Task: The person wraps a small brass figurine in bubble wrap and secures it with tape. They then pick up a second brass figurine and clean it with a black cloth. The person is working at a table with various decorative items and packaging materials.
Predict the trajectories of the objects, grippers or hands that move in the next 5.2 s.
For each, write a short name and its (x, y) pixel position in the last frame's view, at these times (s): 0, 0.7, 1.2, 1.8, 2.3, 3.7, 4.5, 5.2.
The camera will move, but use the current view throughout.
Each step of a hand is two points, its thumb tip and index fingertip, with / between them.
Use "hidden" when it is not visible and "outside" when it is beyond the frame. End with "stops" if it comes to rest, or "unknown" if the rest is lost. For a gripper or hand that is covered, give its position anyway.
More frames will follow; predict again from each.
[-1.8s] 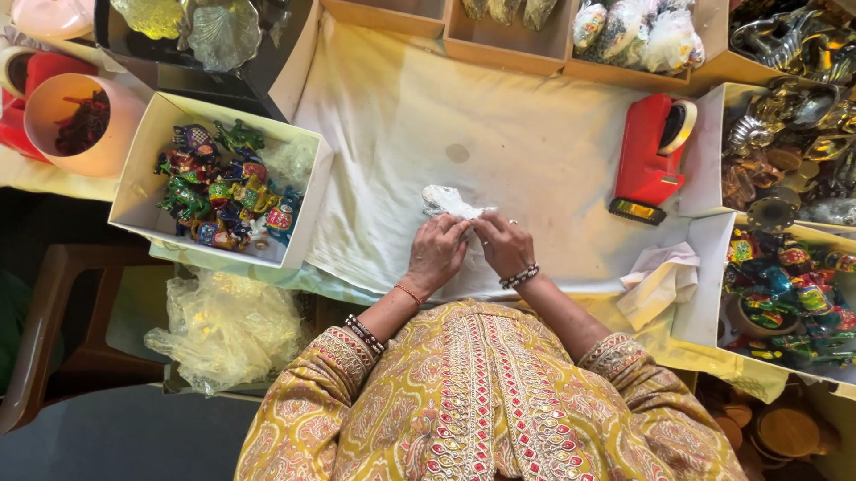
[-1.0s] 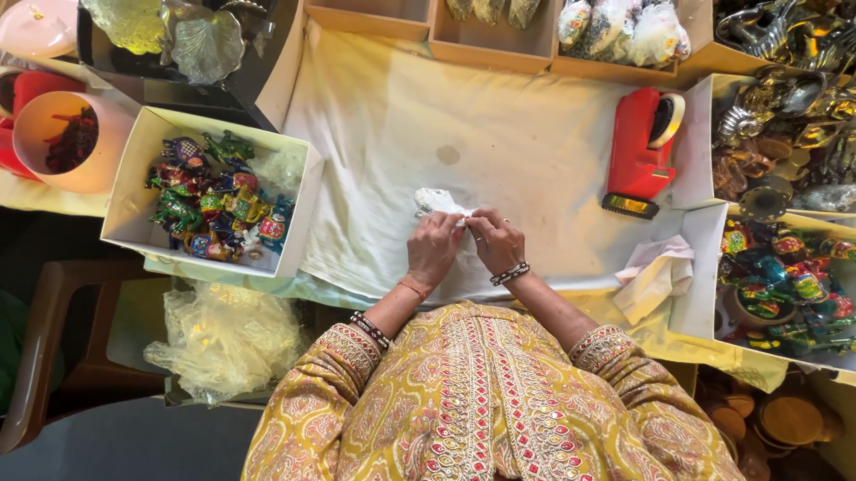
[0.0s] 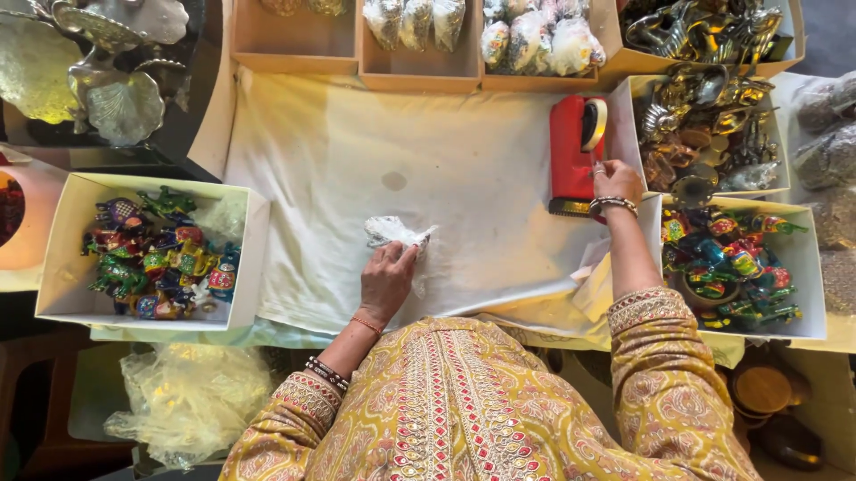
left hand: (412, 258)/(414, 247) (412, 260)/(414, 247) (413, 257)/(415, 245) (415, 255)/(414, 248) (413, 256)/(412, 249) (409, 267)/(412, 242) (413, 274)/(410, 245) (378, 251)/(387, 219)
right hand: (597, 164)/(602, 166) (596, 176)/(598, 179) (600, 180)/(602, 185) (448, 238)/(447, 239) (422, 248)/(423, 251) (435, 238)/(433, 224) (435, 243)/(424, 228) (423, 227)/(428, 229)

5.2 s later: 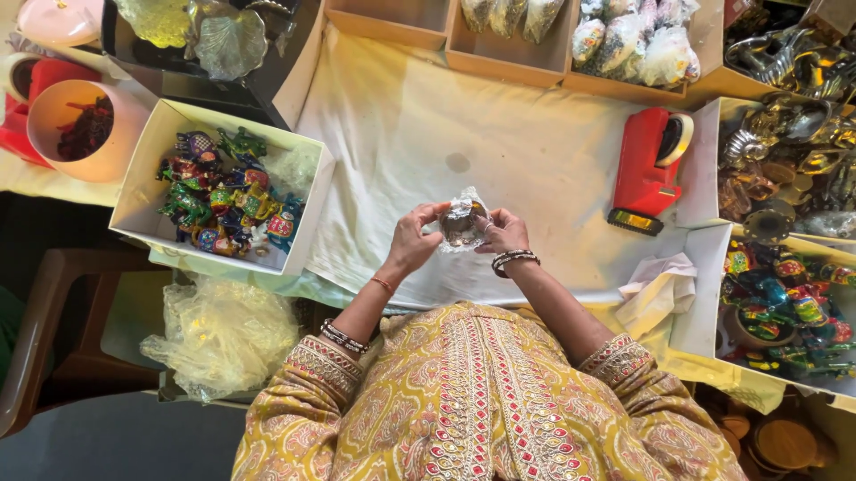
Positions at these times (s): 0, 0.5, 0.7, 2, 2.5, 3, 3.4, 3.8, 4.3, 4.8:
plastic-wrapped brass figurine: (463, 222) (452, 219) (440, 217) (446, 223) (453, 216) (475, 227) (448, 225) (432, 225) (429, 225) (434, 232)
left hand: (433, 231)/(448, 202) (441, 227)/(437, 205) (428, 218)/(422, 205) (436, 217)/(445, 196) (450, 221)/(447, 184) (433, 221)/(421, 199) (451, 237)/(452, 225) (420, 227)/(427, 217) (430, 225)/(421, 211) (448, 246)/(433, 220)
right hand: (478, 217)/(481, 220) (471, 212)/(468, 216) (456, 226)/(460, 209) (439, 243)/(450, 205) (449, 243)/(456, 202) (494, 218)/(499, 209) (479, 215)/(469, 214) (495, 213)/(481, 216) (482, 233)/(486, 220) (442, 251)/(442, 215)

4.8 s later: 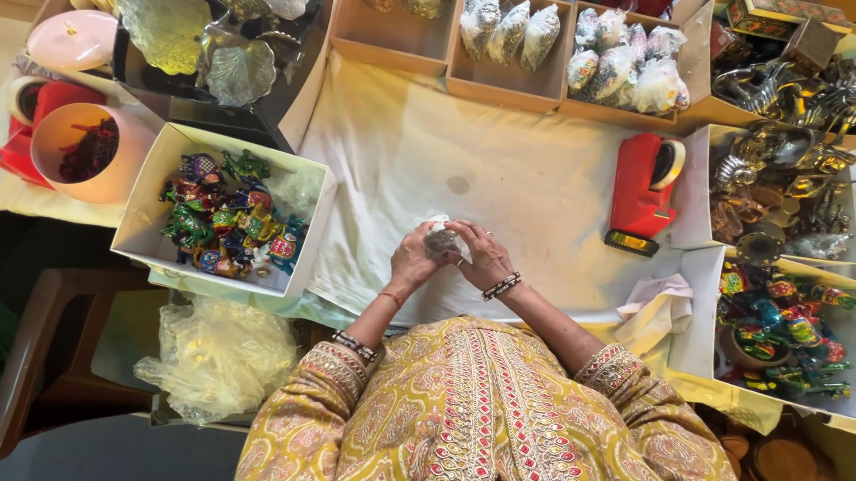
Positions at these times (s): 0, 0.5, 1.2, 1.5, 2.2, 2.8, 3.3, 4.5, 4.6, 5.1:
plastic-wrapped brass figurine: (440, 240) (440, 237) (448, 54) outside outside outside (397, 11) stops
left hand: (453, 255)/(439, 228) (403, 248)/(392, 218) (405, 242)/(396, 223) (409, 245)/(399, 225) (411, 246)/(401, 227) (410, 245)/(400, 225) (410, 245)/(401, 226) (411, 252)/(405, 235) (411, 252)/(405, 234) (400, 260)/(393, 236)
right hand: (448, 259)/(448, 224) (443, 250)/(445, 221) (458, 51)/(470, 31) outside outside (402, 7)/outside (380, 24)/(401, 50) (579, 264)/(591, 244) (597, 283)/(616, 260) (613, 331)/(634, 314)

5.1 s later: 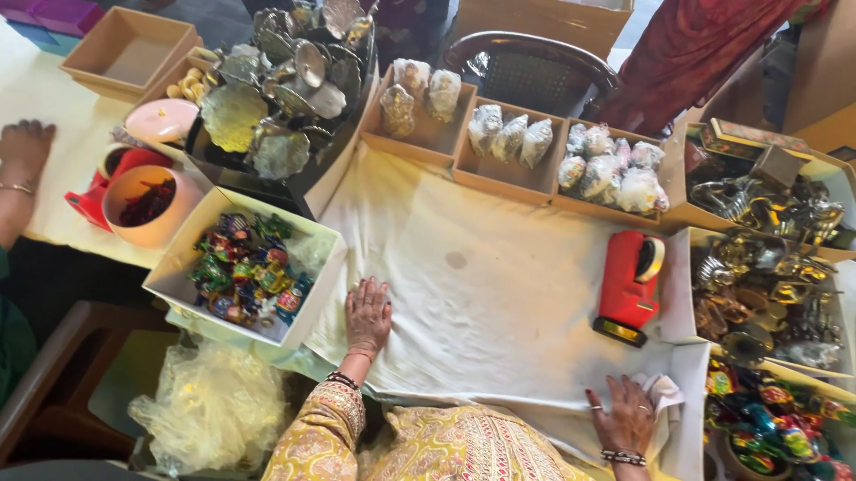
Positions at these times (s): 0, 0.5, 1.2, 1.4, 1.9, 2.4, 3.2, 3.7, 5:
pale pink cloth: (658, 395) (656, 388) (500, 361) (501, 359) (510, 367) (528, 397) (714, 370) (783, 301) (682, 316)
left hand: (389, 304)/(386, 282) (390, 321)/(383, 299) (400, 328)/(395, 306) (396, 345)/(395, 324) (401, 341)/(405, 334) (437, 338)/(438, 310) (429, 333)/(429, 312) (425, 336)/(424, 318) (426, 337)/(424, 319)
right hand: (589, 391)/(610, 376) (613, 364)/(623, 372) (486, 357)/(497, 324) (491, 359)/(499, 323) (498, 389)/(503, 361) (534, 416)/(526, 390) (723, 354)/(741, 355) (808, 277)/(825, 285) (671, 310)/(677, 287)

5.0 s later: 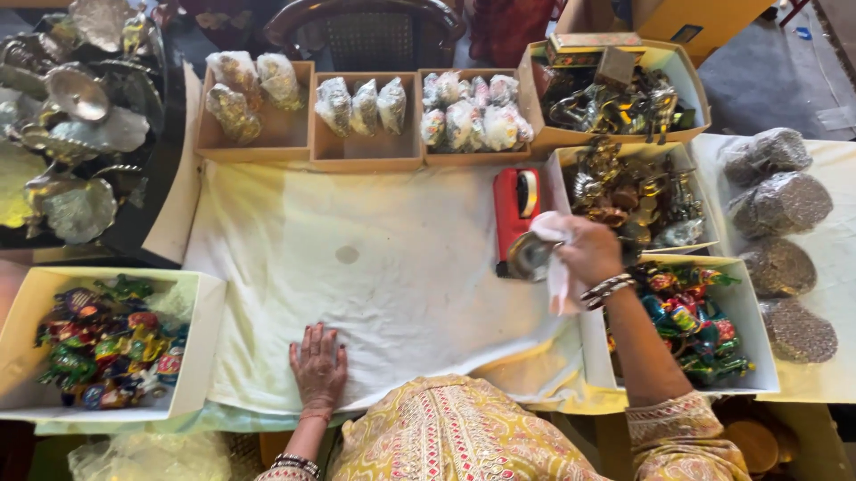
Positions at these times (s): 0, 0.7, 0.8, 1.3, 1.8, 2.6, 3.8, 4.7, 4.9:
shiny brass figurine with round base: (534, 254) (391, 263) (391, 263) (397, 260) (389, 272) (401, 273) (385, 277) stops
pale pink cloth: (559, 261) (423, 301) (433, 309) (425, 311) (448, 309) stops
black brush with yellow label: (508, 270) (508, 270) (508, 270) (508, 270) (508, 263) (467, 255) (388, 262) (377, 279) (386, 257)
left hand: (341, 350)/(334, 332) (344, 338)/(335, 315) (348, 319)/(335, 296) (408, 284)/(392, 253) (368, 302)/(357, 260) (407, 299)/(390, 255) (396, 298)/(359, 256) (362, 315)/(350, 279) (355, 311)/(339, 273)
right hand: (557, 248)/(556, 225) (439, 290)/(445, 274) (449, 302)/(459, 288) (433, 340)/(448, 297) (506, 271)/(509, 263) (473, 256)/(486, 246) (401, 272)/(397, 255) stops

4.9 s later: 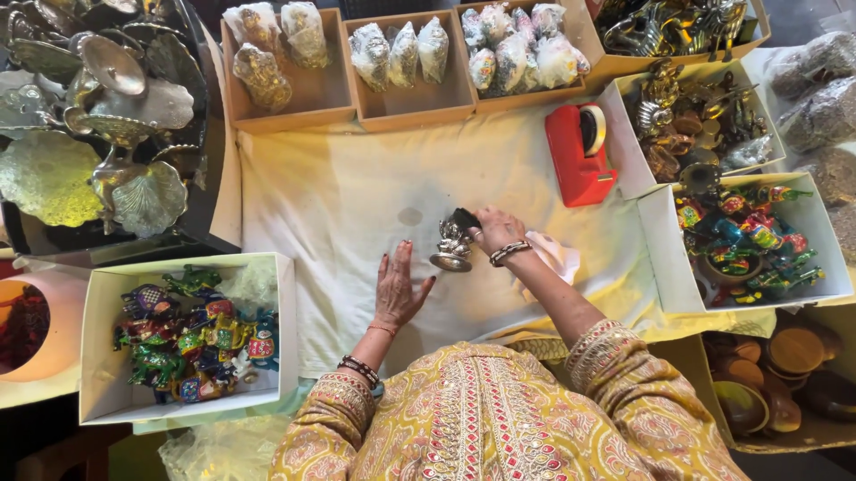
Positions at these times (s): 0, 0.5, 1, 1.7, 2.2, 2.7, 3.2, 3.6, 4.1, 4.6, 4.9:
black brush with yellow label: (465, 220) (451, 229) (462, 223) (440, 242) (448, 216) (441, 240) (451, 226) (432, 252) (438, 221) (446, 231) (448, 241)
left hand: (432, 280)/(410, 244) (453, 296)/(452, 262) (453, 295)/(441, 258) stops
right hand: (467, 234)/(469, 220) (458, 239)/(455, 224) (468, 229)/(471, 218) (454, 241)/(452, 228) (455, 230)/(455, 225) (453, 242)/(448, 228) (460, 237)/(459, 220) (444, 250)/(440, 233) (446, 231)/(448, 225) (464, 240)/(458, 224) (463, 242)/(460, 226)

